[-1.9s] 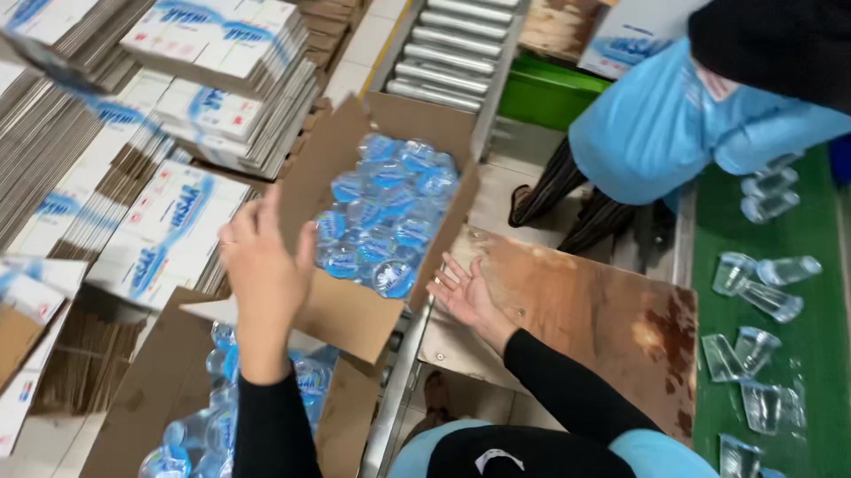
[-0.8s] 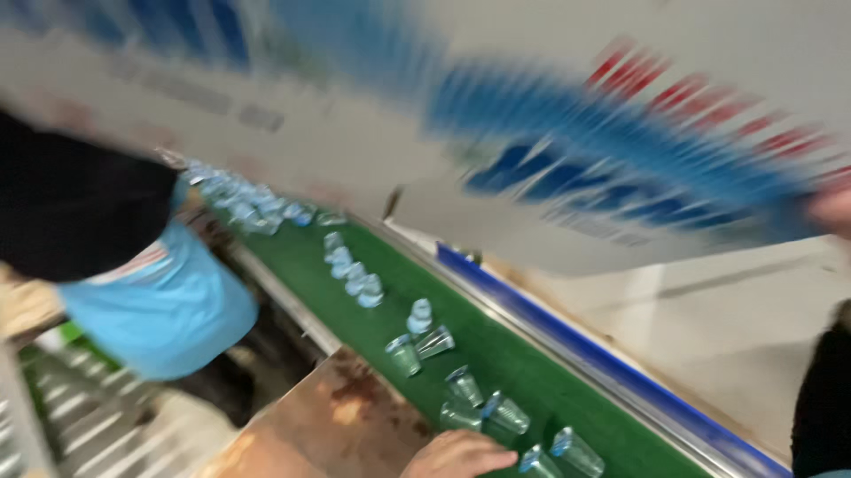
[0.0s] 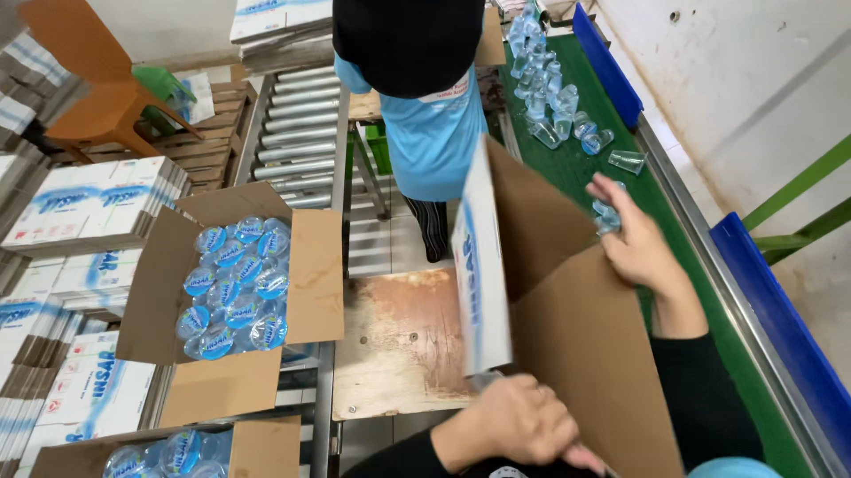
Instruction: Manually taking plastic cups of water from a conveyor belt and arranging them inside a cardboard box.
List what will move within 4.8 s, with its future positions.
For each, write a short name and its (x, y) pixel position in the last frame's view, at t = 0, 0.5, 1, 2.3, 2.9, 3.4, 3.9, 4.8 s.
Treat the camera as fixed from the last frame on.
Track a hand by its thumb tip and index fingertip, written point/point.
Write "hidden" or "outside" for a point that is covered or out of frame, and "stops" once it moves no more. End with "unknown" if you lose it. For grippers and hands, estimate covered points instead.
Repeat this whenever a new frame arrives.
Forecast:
white printed folding cardboard box: (558, 305) (455, 319) (493, 315) (506, 323) stops
bunch of clear water cups: (611, 248) (611, 248) (611, 248) (611, 248) outside (500, 307) (481, 308) (481, 308)
left hand: (586, 439)/(555, 422) (496, 382)/(487, 332) (428, 322)/(416, 292) outside/(693, 430) outside/(740, 453) (497, 298)/(479, 282) (587, 336)/(583, 315) outside
right hand: (599, 253)/(577, 207) (535, 295)/(556, 263) (470, 417)/(458, 352) outside outside (509, 334)/(502, 309) (683, 422)/(675, 407) outside

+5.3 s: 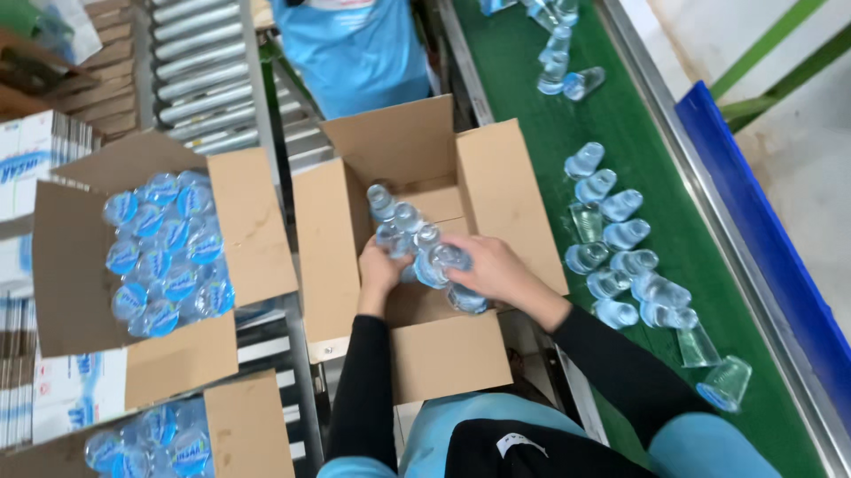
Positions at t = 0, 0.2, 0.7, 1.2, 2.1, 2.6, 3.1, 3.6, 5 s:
bunch of clear water cups: (614, 289) (614, 289) (625, 337) (679, 404) (418, 241) hidden hidden hidden hidden
handful of clear water cups: hidden hidden hidden hidden (624, 206) (624, 206) (611, 278) (672, 297) (406, 200)
handful of clear water cups: hidden hidden hidden hidden (632, 217) (667, 261) (695, 387) (681, 473) hidden
pair of blue-lidded water cups: hidden hidden hidden hidden hidden hidden (736, 212) (736, 212) (672, 369)
left hand: (423, 258)/(402, 250) (428, 263)/(408, 227) (601, 341)/(621, 319) (630, 400)/(645, 378) (410, 303)/(420, 295) (494, 297)/(491, 267) (599, 318)/(604, 276) (672, 276)/(679, 292) (645, 312)/(627, 342)
right hand: (455, 276)/(447, 245) (443, 290)/(421, 255) (603, 367)/(652, 362) (670, 415)/(701, 424) (419, 190)/(411, 171) (686, 267)/(705, 238) (665, 386)/(696, 398) (658, 468)/outside (659, 379)/(672, 374)

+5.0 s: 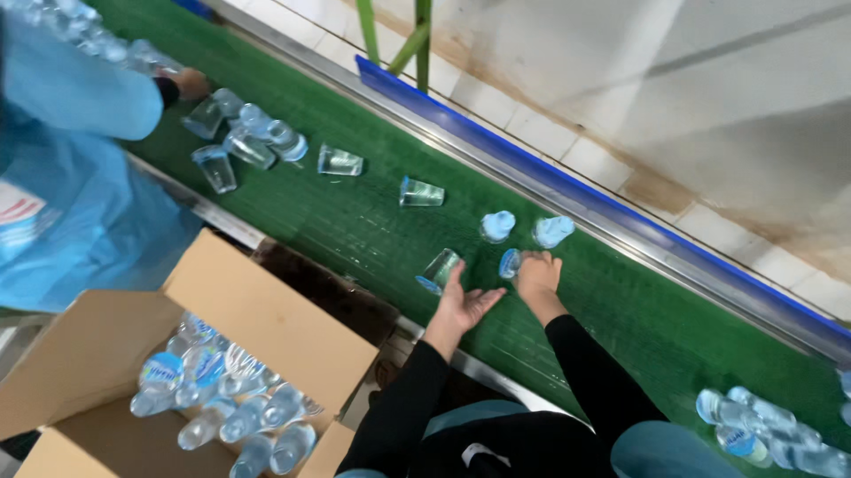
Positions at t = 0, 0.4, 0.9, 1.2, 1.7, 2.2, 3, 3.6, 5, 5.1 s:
pair of blue-lidded water cups: (439, 271) (462, 193) (191, 395) (175, 404) (167, 409) (167, 409) (167, 409) hidden hidden hidden
pair of blue-lidded water cups: (519, 264) (528, 315) (450, 280) (221, 409) (243, 372) (244, 396) (244, 396) hidden hidden hidden
bunch of blue-lidded water cups: hidden hidden (298, 222) (298, 222) (298, 222) (440, 247) (475, 273) outside (278, 458) (278, 458)
handful of clear water cups: hidden hidden hidden hidden hidden hidden hidden (302, 317) (503, 268) (505, 273)
handful of clear water cups: hidden hidden hidden hidden hidden hidden hidden (463, 406) (611, 321) (605, 317)
left hand: (459, 256)/(474, 280) (461, 194)/(437, 197) (286, 368)/(230, 378) (269, 397)/(223, 406) (278, 391)/(281, 383) (417, 249)/(415, 259) (471, 312)/(451, 303) outside (512, 288)/(490, 263) (516, 293)/(494, 270)
right hand: (518, 278)/(523, 265) (523, 344)/(533, 316) (479, 328)/(470, 284) (279, 432)/(269, 385) (300, 381)/(268, 374) (483, 252)/(493, 240) (514, 248)/(495, 231) outside/(196, 474) (606, 336)/(598, 308) (600, 332)/(598, 307)

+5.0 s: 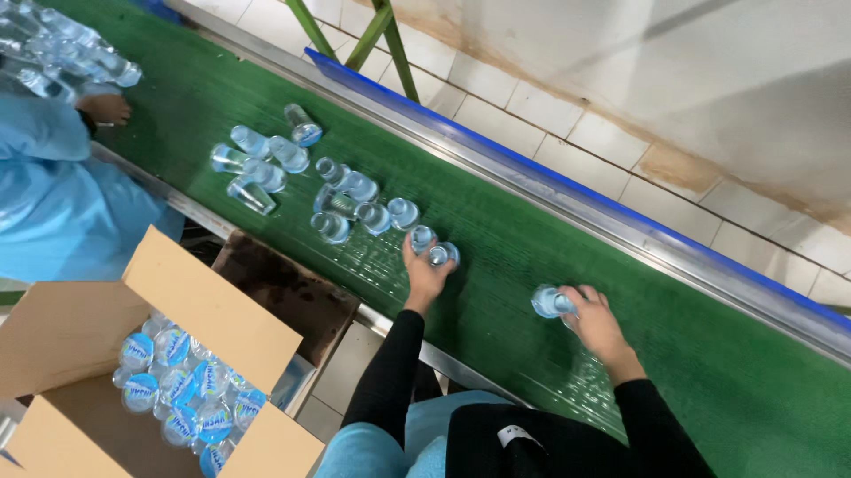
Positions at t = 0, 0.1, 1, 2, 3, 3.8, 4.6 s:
handful of clear water cups: (432, 247) (431, 252) (140, 389) (144, 402) (144, 402) (144, 402) hidden
handful of clear water cups: (553, 303) (548, 299) (181, 342) (166, 356) hidden hidden hidden
bunch of clear water cups: hidden hidden (388, 279) (523, 289) (220, 420) (220, 420) hidden
bunch of clear water cups: hidden hidden (371, 285) (371, 285) (371, 285) (562, 318) outside
left hand: (458, 268)/(438, 243) (459, 273)/(440, 249) (210, 378)/(165, 379) (489, 328)/(487, 316) (324, 365)/(318, 347) (551, 334)/(557, 308) outside
right hand: (560, 319)/(553, 291) (554, 315)/(554, 289) (225, 380)/(189, 358) (554, 287)/(577, 265) (430, 327)/(451, 298) (575, 345)/(591, 330) (156, 354)/(103, 357)

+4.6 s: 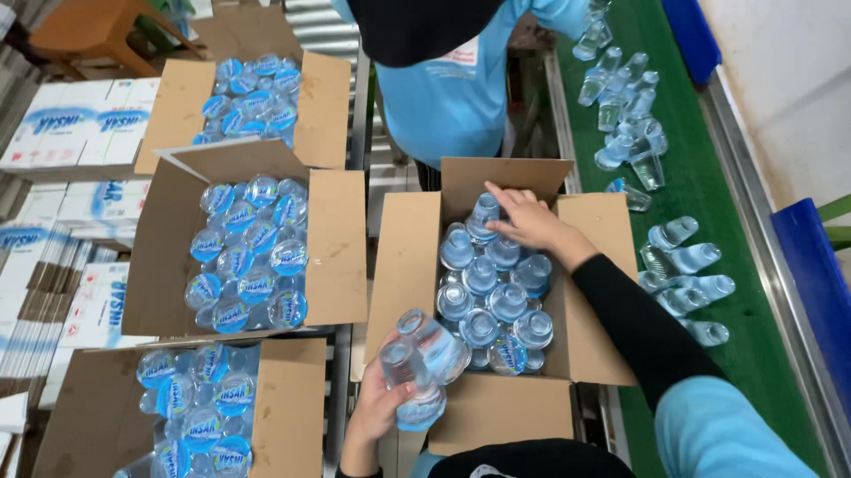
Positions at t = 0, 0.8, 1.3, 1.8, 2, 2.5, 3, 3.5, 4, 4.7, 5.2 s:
bunch of clear water cups: (423, 365) (494, 342) (479, 344) (479, 344) hidden hidden hidden hidden hidden hidden hidden
pair of blue-lidded water cups: hidden (685, 341) (658, 390) (741, 419) (563, 276) (491, 215) (484, 213) (484, 213) hidden hidden hidden
pair of blue-lidded water cups: hidden (715, 376) (725, 477) outside (687, 410) (547, 240) (563, 194) (542, 214) (476, 216) (543, 226) (543, 226)
pair of blue-lidded water cups: hidden hidden hidden hidden hidden hidden hidden hidden (670, 356) (661, 419) (759, 391)
pair of blue-lidded water cups: hidden hidden hidden hidden hidden hidden hidden hidden hidden (821, 455) outside
left hand: (420, 394)/(422, 347) (511, 388)/(519, 368) (665, 391)/(635, 380) (697, 457)/(710, 418) (585, 299)/(529, 251) (514, 258)/(471, 231) (540, 232)/(538, 186) (538, 235)/(540, 192) (502, 230)/(470, 199) (681, 437)/(633, 396) (739, 393)/(732, 395)
right hand: (504, 245)/(480, 209) (697, 385)/(750, 394) outside/(699, 462) outside/(725, 474) (675, 430)/(685, 401) (527, 270)/(567, 233) (556, 257)/(571, 226) (570, 269)/(570, 254) (504, 240)/(544, 226) outside/(827, 459) outside

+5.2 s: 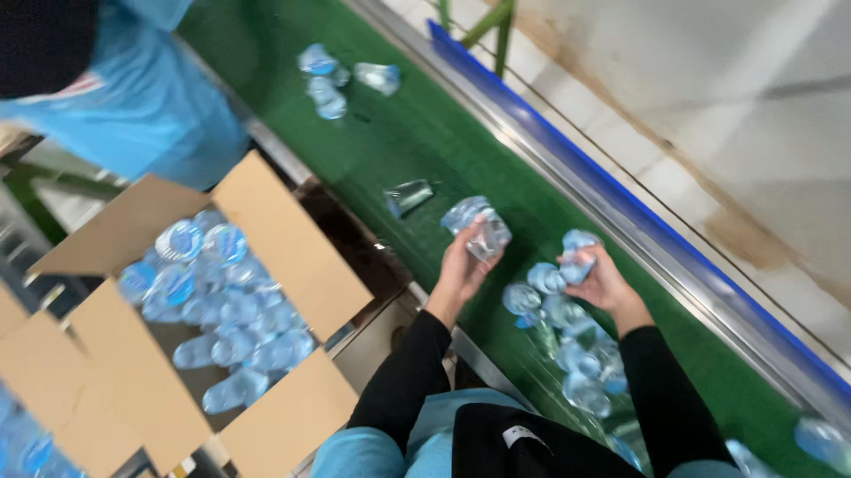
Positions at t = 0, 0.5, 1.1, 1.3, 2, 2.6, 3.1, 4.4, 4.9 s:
open cardboard box full of water cups: (47, 418) (47, 418) (47, 418) (47, 418) (47, 418) (47, 418) (47, 418) (86, 465) outside
white printed folding cardboard box: (206, 312) (206, 312) (206, 312) (206, 312) (206, 312) (206, 312) (206, 312) (242, 300) (201, 354)
pair of blue-lidded water cups: (476, 226) (206, 311) (182, 321) (160, 323) (153, 349) (147, 374) (147, 374) hidden hidden
pair of blue-lidded water cups: (572, 262) (425, 237) (169, 273) (204, 284) (209, 301) (213, 316) hidden hidden hidden
pair of blue-lidded water cups: hidden hidden (454, 279) (454, 279) (515, 327) (379, 332) (290, 357) (281, 332) hidden
handful of blue-lidded water cups: hidden hidden hidden hidden (653, 467) (495, 305) (323, 319) (324, 300) hidden
left hand: (477, 232)/(482, 234) (250, 316)/(225, 321) (303, 328)/(230, 293) (296, 324)/(211, 282) (496, 343)/(523, 322) (394, 381)/(366, 338) (324, 417)/(293, 380) (207, 475)/(226, 459) outside
right hand: (581, 246)/(569, 264) (447, 263)/(432, 230) (219, 289)/(212, 230) (249, 300)/(237, 285) (635, 464)/(671, 472) (483, 343)/(498, 319) (357, 370)/(304, 331) (274, 305)/(256, 288) unknown

